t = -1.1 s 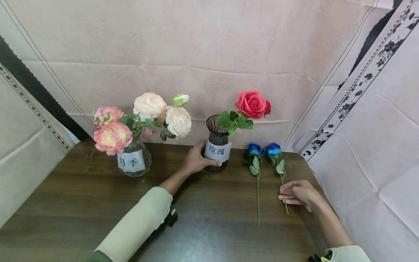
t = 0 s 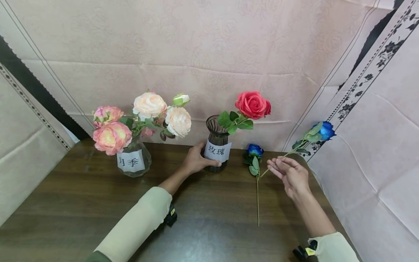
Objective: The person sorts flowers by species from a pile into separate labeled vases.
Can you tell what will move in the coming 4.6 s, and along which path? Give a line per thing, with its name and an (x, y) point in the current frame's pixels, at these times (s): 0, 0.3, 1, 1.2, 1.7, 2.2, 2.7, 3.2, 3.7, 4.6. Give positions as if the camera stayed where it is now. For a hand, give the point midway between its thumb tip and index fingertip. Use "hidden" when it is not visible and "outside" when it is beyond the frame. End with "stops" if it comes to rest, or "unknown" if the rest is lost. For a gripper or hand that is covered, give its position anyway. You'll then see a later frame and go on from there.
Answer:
blue rose with leafy stem: (306, 140) (311, 133) (313, 112) (312, 110) (286, 100) (279, 113) (273, 108) (274, 111) (271, 110) (271, 110)
right hand: (274, 159) (272, 148) (265, 121) (263, 118) (242, 120) (236, 123) (231, 130) (238, 138) (250, 147) (262, 171)

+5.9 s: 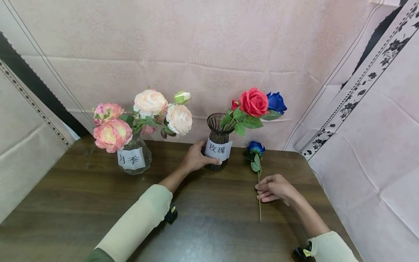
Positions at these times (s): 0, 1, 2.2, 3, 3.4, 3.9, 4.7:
blue rose with leafy stem: (257, 165) (270, 158) (301, 135) (307, 120) (307, 119) (297, 118) (275, 114)
right hand: (255, 189) (257, 177) (269, 143) (272, 119) (265, 118) (249, 120) (233, 124)

